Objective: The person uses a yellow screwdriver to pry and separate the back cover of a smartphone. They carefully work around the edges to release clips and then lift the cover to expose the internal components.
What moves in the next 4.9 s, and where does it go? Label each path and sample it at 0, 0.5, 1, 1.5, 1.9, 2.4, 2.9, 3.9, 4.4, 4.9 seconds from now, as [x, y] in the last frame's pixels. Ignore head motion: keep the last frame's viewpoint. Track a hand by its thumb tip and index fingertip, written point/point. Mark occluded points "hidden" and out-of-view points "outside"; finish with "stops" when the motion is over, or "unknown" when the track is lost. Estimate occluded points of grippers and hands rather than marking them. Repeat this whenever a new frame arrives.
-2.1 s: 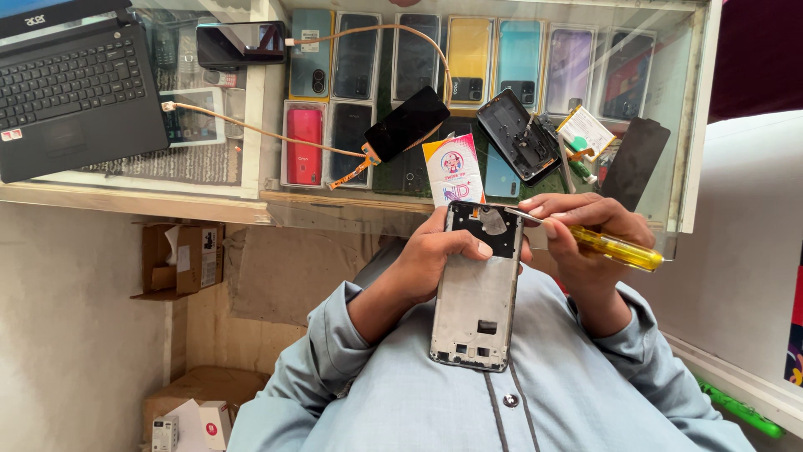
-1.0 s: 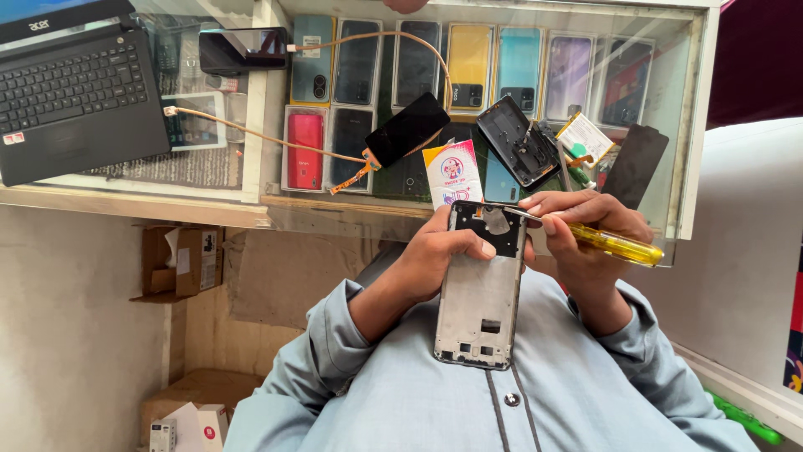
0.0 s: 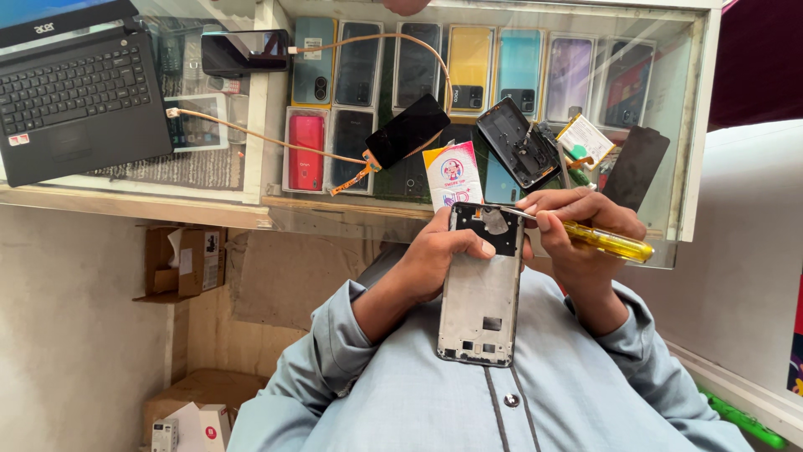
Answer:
yellow screwdriver: [587, 235] [592, 236] [589, 233] [587, 229] [585, 230] [576, 232] [571, 227] [565, 225] [572, 235] [564, 222]
left hand: [481, 247]/[504, 231] [482, 253]/[516, 223] [485, 255]/[524, 225] [484, 251]/[520, 229] [483, 252]/[501, 227] [491, 253]/[494, 239] [491, 252]/[494, 240] [493, 260]/[499, 255] [492, 263]/[498, 254] [496, 263]/[501, 259]
right hand: [540, 209]/[552, 219] [544, 208]/[554, 220] [542, 210]/[554, 220] [540, 207]/[552, 215] [538, 208]/[550, 219] [529, 208]/[544, 218] [527, 204]/[539, 212] [517, 202]/[526, 212] [525, 197]/[536, 219] [516, 201]/[523, 211]

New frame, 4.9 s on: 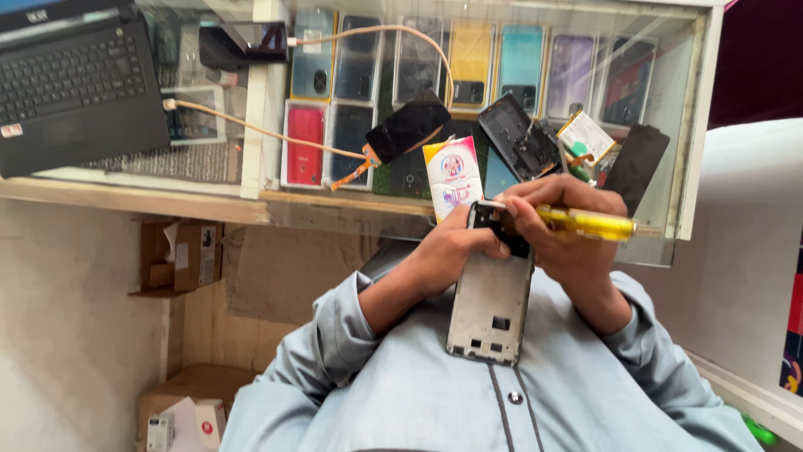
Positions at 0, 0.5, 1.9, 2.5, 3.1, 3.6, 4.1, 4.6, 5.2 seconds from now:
yellow screwdriver: [565, 218] [577, 229] [562, 221] [561, 216] [559, 221] [646, 166] [489, 194] [508, 193] [577, 165]
left hand: [496, 259]/[501, 255] [493, 257]/[499, 253] [493, 251]/[500, 247] [491, 249]/[499, 245] [491, 244]/[493, 241] [495, 244]/[544, 219] [496, 255]/[539, 226] [490, 249]/[536, 239] [512, 217]/[546, 250]
right hand: [517, 197]/[524, 207] [529, 191]/[540, 215] [510, 200]/[525, 219] [502, 201]/[517, 215] [503, 198]/[515, 208] [612, 140]/[576, 149] [499, 195]/[484, 191] [505, 187]/[491, 186] [556, 187]/[545, 171]

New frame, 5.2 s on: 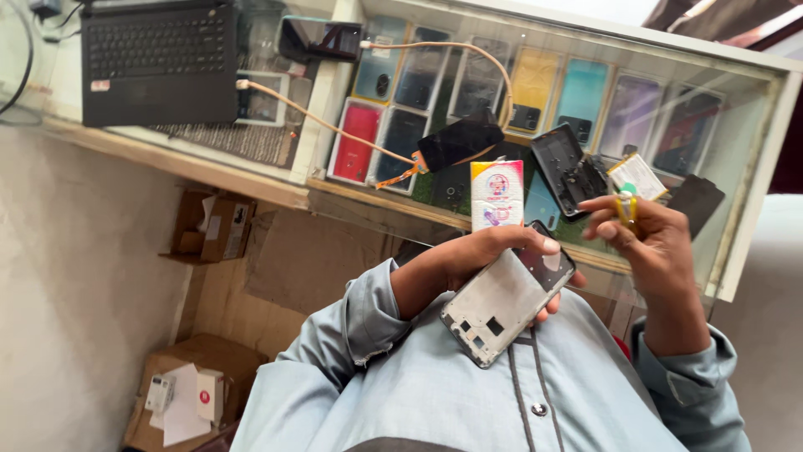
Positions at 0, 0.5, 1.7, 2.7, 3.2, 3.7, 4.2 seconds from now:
smartphone chassis: [508, 295] [498, 293] [520, 166] [476, 216] [499, 249] [504, 253] [515, 252]
yellow screwdriver: [625, 206] [555, 227] [584, 206] [541, 291] [552, 223] [562, 244] [549, 266]
small phone circuit board: hidden hidden hidden [496, 165] [525, 204] [541, 214] hidden
left hand: [550, 246]/[578, 286] [542, 201]/[566, 274] [518, 192]/[517, 153] [483, 180]/[530, 166] [507, 222]/[537, 228] [507, 243]/[534, 222] [512, 233]/[529, 235]
right hand: [599, 224]/[590, 206] [546, 242]/[542, 249] [561, 213]/[558, 210] [513, 281]/[522, 266] [520, 218]/[536, 194] [533, 222]/[547, 211] [530, 226]/[550, 225]

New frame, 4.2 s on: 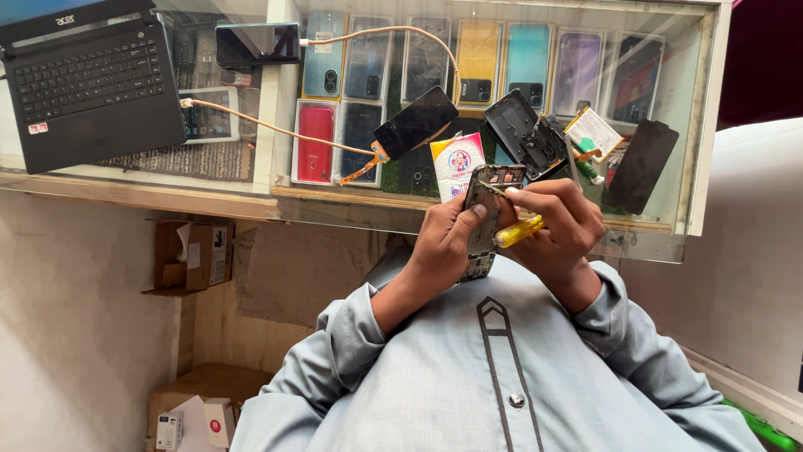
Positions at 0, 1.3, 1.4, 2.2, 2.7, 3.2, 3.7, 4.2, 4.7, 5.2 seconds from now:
smartphone chassis: [487, 222] [448, 209] [454, 211] [492, 227] [479, 204] [471, 227] [461, 262] [463, 266] [467, 268] [473, 271]
yellow screwdriver: [519, 230] [557, 133] [560, 142] [586, 166] [552, 156] [644, 197] [574, 259] [560, 257] [553, 262] [555, 264]
left hand: [480, 205]/[498, 204] [427, 185]/[462, 166] [435, 183]/[472, 167] [480, 208]/[504, 198] [496, 204]/[459, 139] [450, 188]/[516, 162] [452, 219]/[496, 194] [451, 226]/[504, 200] [452, 231]/[503, 199] [458, 238]/[503, 197]
right hand: [495, 194]/[514, 190] [549, 129]/[557, 128] [541, 134]/[557, 136] [549, 173]/[541, 169] [518, 158]/[511, 169] [631, 181]/[599, 177] [537, 230]/[550, 233] [525, 222]/[542, 232] stops

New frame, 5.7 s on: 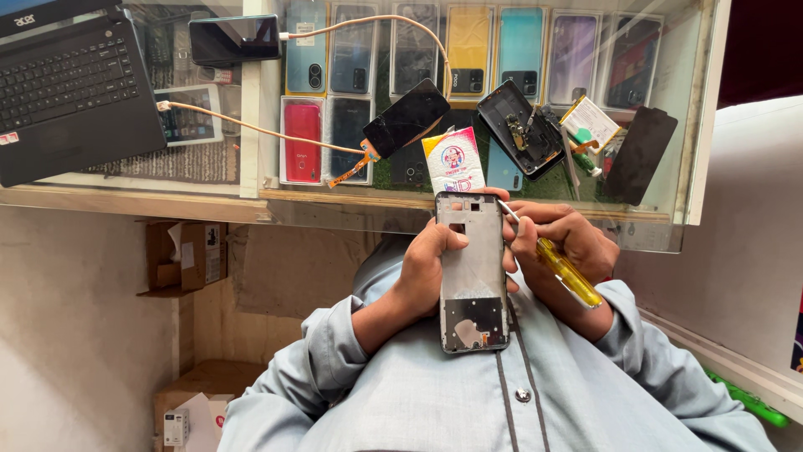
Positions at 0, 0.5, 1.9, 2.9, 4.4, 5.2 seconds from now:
smartphone chassis: [472, 272] [471, 273] [464, 269] [442, 218] stops
yellow screwdriver: [556, 259] [553, 256] [502, 185] [526, 202] [531, 191] [531, 191]
thin metal tweezers: [570, 161] [570, 161] [570, 161] [570, 161] [516, 193] [509, 203]
left hand: [456, 240]/[500, 192] [454, 241]/[500, 191] [447, 238]/[478, 183] [430, 195]/[453, 185] [453, 195]/[455, 193] [451, 198]/[449, 196]
right hand: [522, 214]/[540, 235] [517, 212]/[535, 228] [482, 191]/[480, 200] [522, 208]/[529, 197] [493, 185]/[495, 188] [485, 192]/[491, 195]

